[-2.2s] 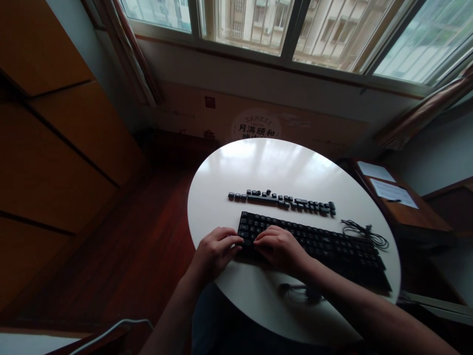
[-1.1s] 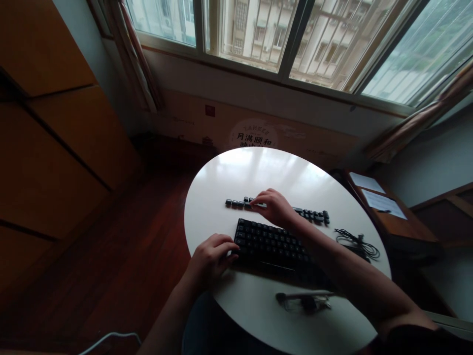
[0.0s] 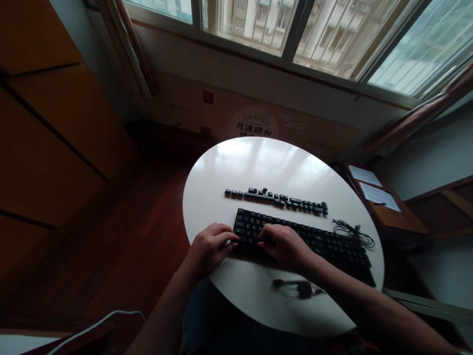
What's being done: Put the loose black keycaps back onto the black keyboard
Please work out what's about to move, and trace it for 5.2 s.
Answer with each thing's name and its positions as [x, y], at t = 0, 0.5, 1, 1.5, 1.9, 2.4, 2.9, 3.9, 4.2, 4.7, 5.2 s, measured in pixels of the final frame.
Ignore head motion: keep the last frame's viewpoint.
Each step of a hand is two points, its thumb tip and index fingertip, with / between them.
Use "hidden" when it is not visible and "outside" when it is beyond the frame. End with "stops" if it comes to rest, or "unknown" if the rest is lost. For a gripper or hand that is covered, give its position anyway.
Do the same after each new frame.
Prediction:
black keycap: [251, 190] [251, 190] [251, 190] [251, 190] [251, 190] [249, 189] [262, 194] [262, 242] [262, 244] hidden hidden
right hand: [263, 245]/[263, 242] [261, 244]/[265, 247] [261, 245]/[262, 246] [257, 251]/[261, 255] [262, 203]/[258, 204] [252, 191]/[248, 191] [262, 198]/[260, 195] [268, 247]/[264, 243] [266, 246]/[264, 247] [263, 200]/[258, 202] [255, 191]/[251, 190]

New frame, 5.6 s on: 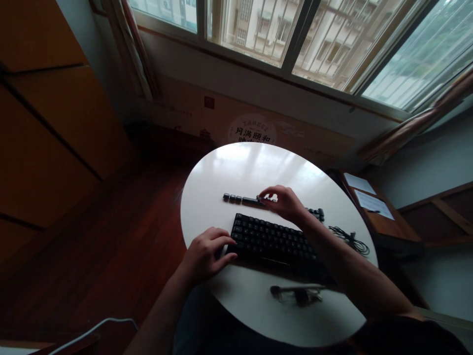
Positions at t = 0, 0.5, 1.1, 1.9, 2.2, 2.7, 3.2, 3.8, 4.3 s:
black keycap: [260, 199] [269, 248] [269, 238] hidden hidden hidden hidden hidden hidden
black keycap: [259, 197] [259, 197] [259, 197] [259, 197] [258, 195] [277, 253] [274, 252] hidden hidden
left hand: [233, 252]/[234, 245] [250, 254]/[254, 248] [258, 258]/[270, 250] [253, 258]/[268, 252] [242, 249]/[256, 251] [249, 250]/[257, 256] [252, 253]/[261, 254] [261, 262]/[273, 253] [264, 261]/[272, 251]
right hand: [261, 203]/[259, 202] [272, 254]/[268, 247] [273, 253]/[267, 233] [259, 196]/[258, 193] [257, 194]/[257, 194] [279, 256]/[275, 255] [274, 255]/[274, 257] [272, 197]/[270, 198] [263, 195]/[260, 193]

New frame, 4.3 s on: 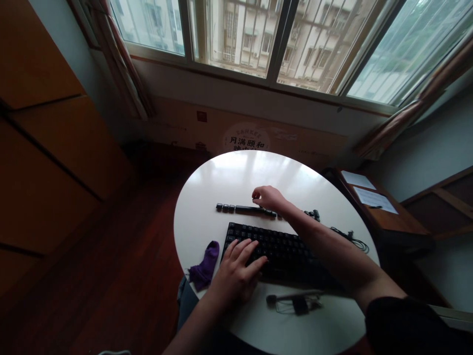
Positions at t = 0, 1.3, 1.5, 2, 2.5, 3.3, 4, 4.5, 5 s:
black keycap: [254, 199] [305, 286] [303, 284] [293, 287] [279, 261] [277, 261] [280, 262] [286, 278] [284, 275]
left hand: [259, 270]/[266, 259] [295, 287]/[299, 280] [295, 287]/[299, 280] [287, 291]/[290, 288] [265, 270]/[270, 270] [260, 263]/[264, 261] [265, 266]/[268, 262] [285, 285]/[284, 275] [279, 281]/[283, 276]
right hand: [256, 202]/[254, 200] [302, 299]/[300, 272] [302, 298]/[296, 272] [294, 300]/[285, 287] [282, 266]/[277, 260] [280, 265]/[276, 260] [284, 267]/[279, 262] [289, 286]/[287, 282] [283, 280]/[281, 277]

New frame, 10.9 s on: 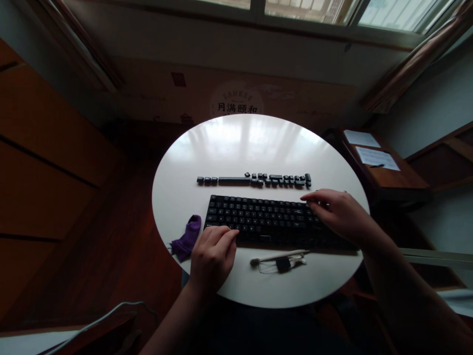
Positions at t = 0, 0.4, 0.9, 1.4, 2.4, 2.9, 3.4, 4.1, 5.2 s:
black keycap: [248, 175] [248, 175] [244, 175] [257, 197] [264, 214] hidden hidden hidden hidden
black keycap: [254, 176] [254, 176] [254, 176] [254, 176] [254, 176] [253, 175] [271, 209] [271, 231] hidden
left hand: [233, 238]/[240, 232] [247, 239]/[257, 230] stops
right hand: [309, 203]/[300, 201] [262, 169]/[257, 170] [246, 176]/[243, 174] [262, 199]/[256, 198] [270, 215]/[265, 214] [256, 177]/[251, 177] [273, 210]/[271, 210] [276, 231]/[276, 238] [261, 176]/[257, 176]

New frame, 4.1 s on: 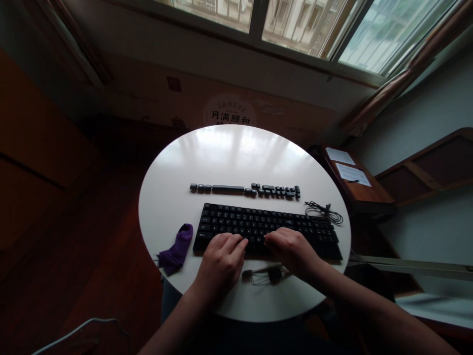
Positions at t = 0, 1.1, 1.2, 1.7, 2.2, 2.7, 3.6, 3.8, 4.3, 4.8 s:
black keycap: [254, 185] [253, 185] [253, 183] [275, 238] [271, 239] hidden hidden hidden hidden hidden
black keycap: [258, 185] [258, 185] [258, 185] [258, 185] [258, 185] [258, 185] [289, 223] [282, 241] [279, 237] [278, 235]
right hand: [270, 241]/[270, 248] [256, 185]/[252, 186] [257, 184]/[254, 184] [279, 243]/[278, 245] [276, 240]/[276, 249] [264, 183]/[262, 182] [290, 224]/[286, 222] [287, 244]/[282, 243] [283, 240]/[279, 244] [281, 239]/[281, 243]

